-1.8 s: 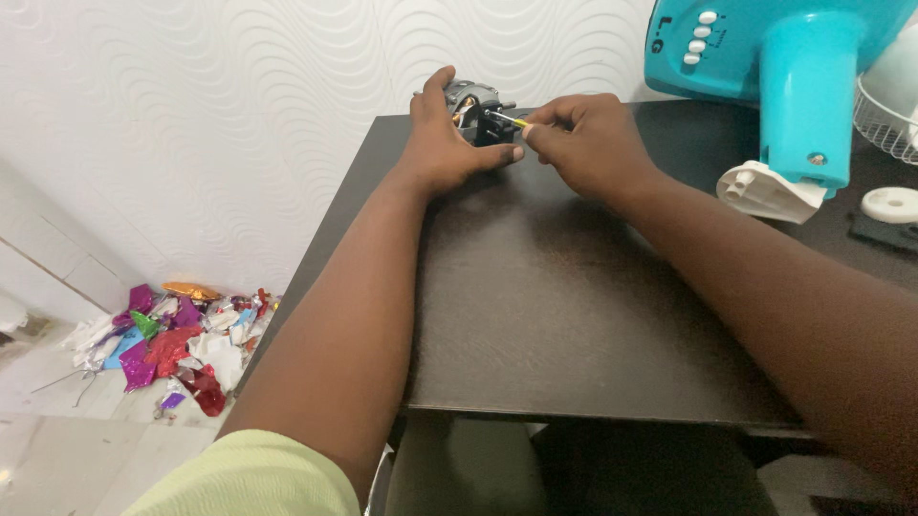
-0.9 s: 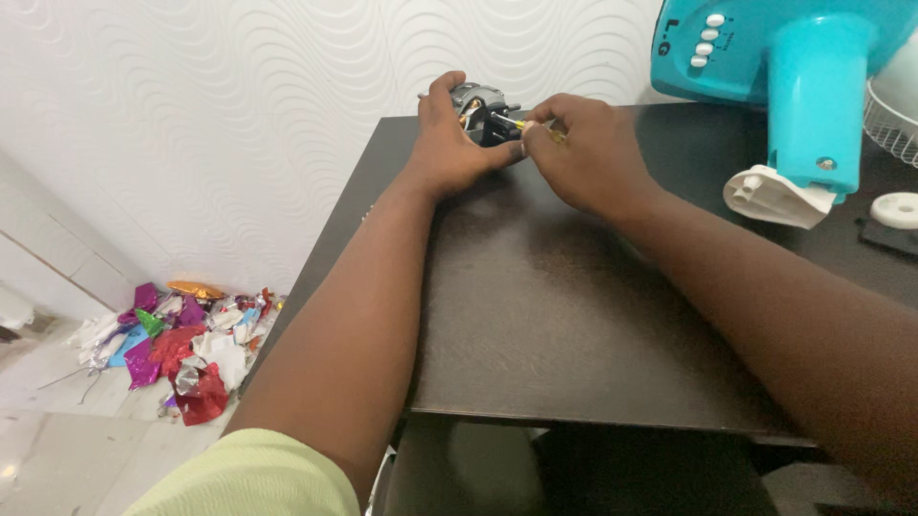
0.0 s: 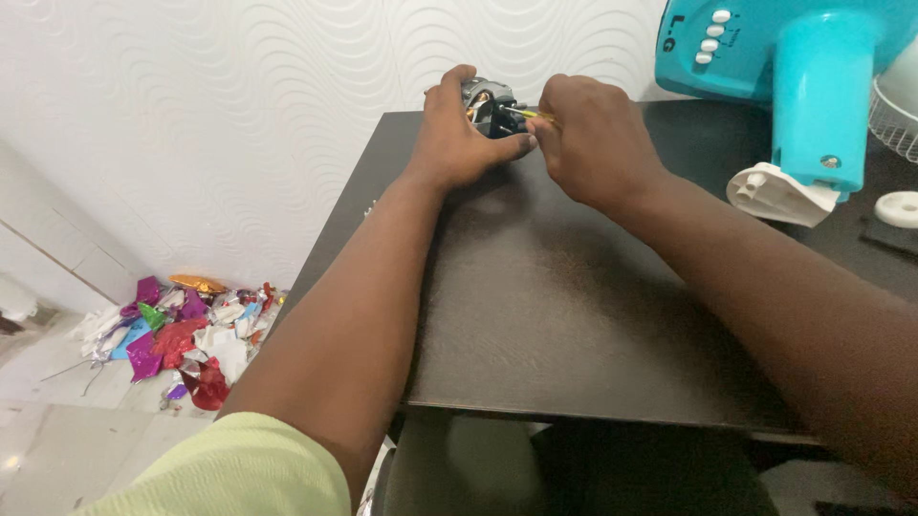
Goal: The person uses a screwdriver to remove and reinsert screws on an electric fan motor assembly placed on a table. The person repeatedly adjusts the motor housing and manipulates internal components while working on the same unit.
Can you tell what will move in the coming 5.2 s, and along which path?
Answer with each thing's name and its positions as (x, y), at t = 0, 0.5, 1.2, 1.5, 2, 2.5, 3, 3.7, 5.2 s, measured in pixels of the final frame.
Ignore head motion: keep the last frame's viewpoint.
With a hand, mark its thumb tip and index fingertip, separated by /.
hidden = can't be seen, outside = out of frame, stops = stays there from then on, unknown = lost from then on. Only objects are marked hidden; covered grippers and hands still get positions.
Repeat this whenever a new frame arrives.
grey metal fan motor: (488, 110) (487, 109) (490, 108) (489, 108) (488, 108) (488, 108) (487, 107) (513, 115) (493, 109)
yellow-handled screwdriver: (535, 115) (538, 120) (540, 120) (540, 123) (541, 123) (534, 121) (540, 121) (554, 101) (541, 117)
left hand: (527, 144)/(464, 67) (528, 142)/(464, 65) (528, 146)/(464, 67) (531, 143)/(463, 65) (531, 143)/(463, 67) (530, 143)/(464, 64) (528, 145)/(465, 64) (558, 172)/(500, 69) (535, 145)/(468, 65)
right hand: (530, 121)/(551, 118) (521, 120)/(543, 111) (537, 123)/(543, 75) (539, 120)/(545, 72) (533, 122)/(543, 71) (540, 127)/(546, 79) (544, 135)/(543, 84) (537, 115)/(547, 118) (558, 111)/(562, 129)

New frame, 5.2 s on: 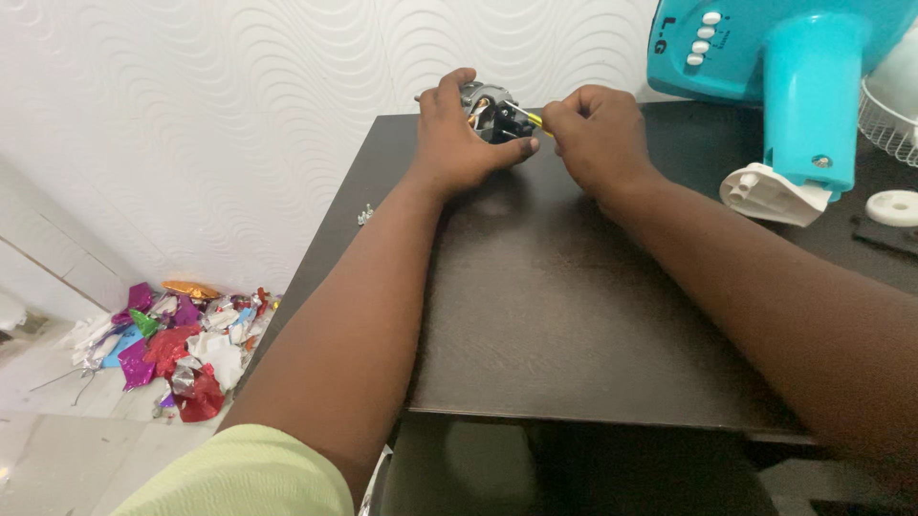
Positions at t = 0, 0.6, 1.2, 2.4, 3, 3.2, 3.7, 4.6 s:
grey metal fan motor: (488, 113) (482, 112) (482, 113) (482, 112) (511, 121) stops
yellow-handled screwdriver: (536, 120) (531, 125) (531, 124) (531, 121) (557, 102) (555, 100) stops
left hand: (531, 148)/(462, 69) (527, 149)/(456, 72) (525, 151)/(457, 72) (521, 153)/(458, 71) (552, 172)/(501, 76) stops
right hand: (553, 114)/(557, 132) (549, 115)/(554, 142) (543, 134)/(557, 113) (546, 116)/(554, 119) (539, 120)/(547, 132) (540, 121)/(544, 132) (539, 119)/(547, 129) (538, 115)/(543, 124)

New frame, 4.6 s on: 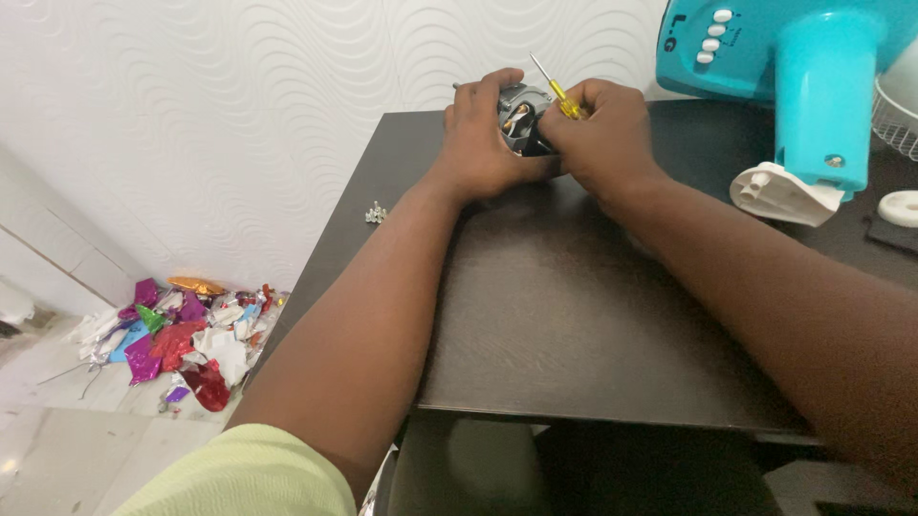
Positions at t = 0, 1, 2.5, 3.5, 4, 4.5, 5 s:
grey metal fan motor: (522, 119) (524, 118) (519, 114) (505, 98) stops
yellow-handled screwdriver: (561, 93) (562, 91) (568, 91) (552, 104) (547, 110) stops
left hand: (555, 169)/(511, 73) (556, 169)/(514, 73) (551, 153)/(501, 90) (541, 127)/(504, 97) (546, 134)/(509, 101) stops
right hand: (547, 112)/(551, 121) (549, 112)/(554, 120) (562, 106)/(572, 108) (566, 105)/(574, 111) (561, 109)/(565, 124) (574, 95)/(579, 99) (560, 111)/(578, 93)

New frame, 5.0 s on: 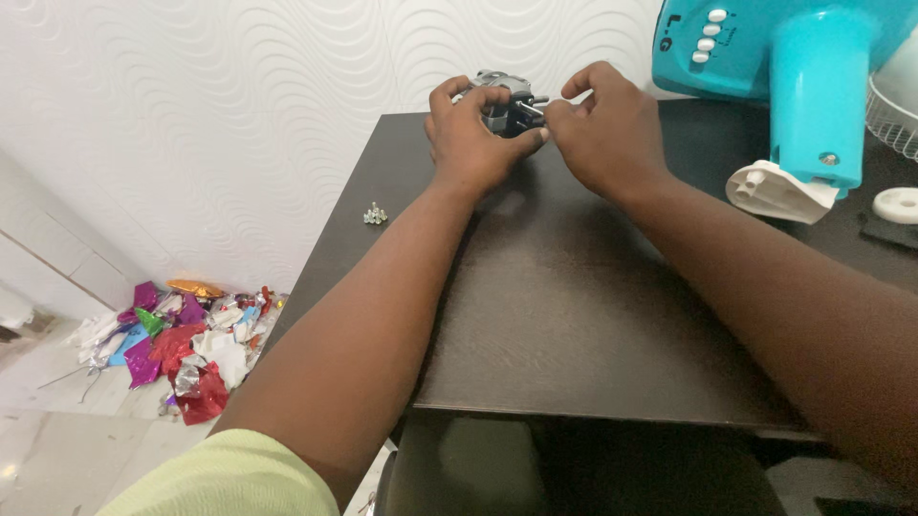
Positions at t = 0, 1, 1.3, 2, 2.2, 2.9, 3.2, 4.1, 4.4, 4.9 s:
yellow-handled screwdriver: (542, 113) (547, 120) (556, 119) (561, 127) (560, 126) (559, 126) (556, 127) (554, 117) stops
left hand: (540, 141)/(505, 103) (539, 141)/(504, 103) (539, 144)/(498, 95) (538, 143)/(506, 103) (538, 143)/(508, 105) (537, 138)/(508, 106) (531, 143)/(508, 108) (538, 141)/(513, 111) (533, 131)/(521, 119) (527, 121)/(520, 112)
right hand: (555, 112)/(572, 94) (554, 130)/(560, 106) (551, 136)/(563, 111) (547, 127)/(516, 106) (545, 128)/(517, 106) (543, 130)/(516, 108) (543, 134)/(520, 109) (536, 132)/(532, 113) (535, 126)/(537, 120) (535, 126)/(535, 122)

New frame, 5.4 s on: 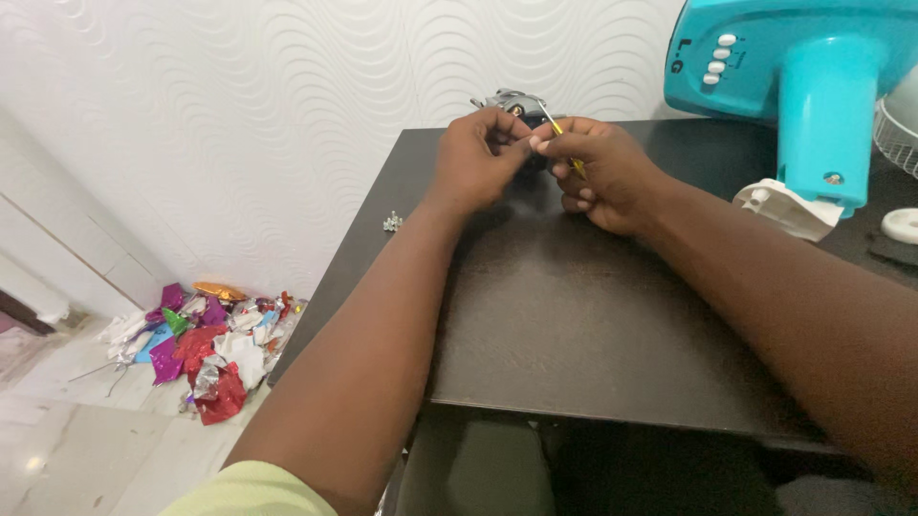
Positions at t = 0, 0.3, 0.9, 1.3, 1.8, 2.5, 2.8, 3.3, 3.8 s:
yellow-handled screwdriver: (559, 133) (547, 144) (540, 154) stops
small silver screw: hidden hidden (429, 180) (392, 205) (400, 212) (404, 216) hidden hidden hidden
left hand: (535, 141)/(523, 138) (518, 154)/(511, 138) (429, 178)/(434, 167) (388, 204)/(395, 197) (395, 209)/(405, 204) (373, 186)/(408, 217) (373, 184)/(403, 220) (377, 184)/(403, 220) (382, 167)/(398, 188)
right hand: (542, 146)/(539, 142) (537, 162)/(525, 155) (531, 177)/(520, 171) (533, 178)/(520, 172) (532, 180)/(521, 173) (532, 181)/(520, 175) (532, 181)/(519, 175) (533, 180)/(521, 175) (535, 169)/(529, 168)

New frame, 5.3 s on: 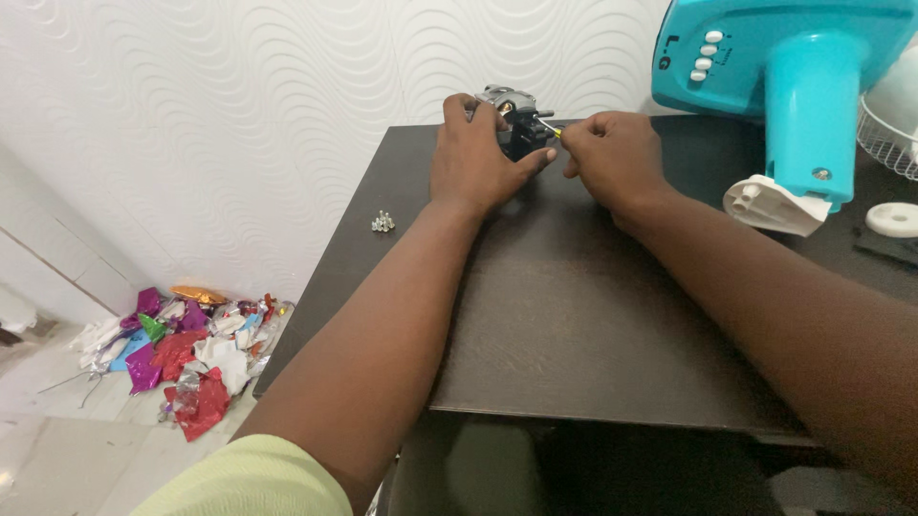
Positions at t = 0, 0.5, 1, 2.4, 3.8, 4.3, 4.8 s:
left hand: (549, 157)/(497, 128) (549, 165)/(495, 127) (548, 158)/(493, 123) (546, 164)/(498, 127) (550, 167)/(499, 124) (553, 150)/(533, 154) (550, 147)/(534, 147)
right hand: (569, 135)/(565, 150) (572, 132)/(569, 148) (571, 135)/(569, 147) (561, 137)/(575, 139) (574, 125)/(581, 117) stops

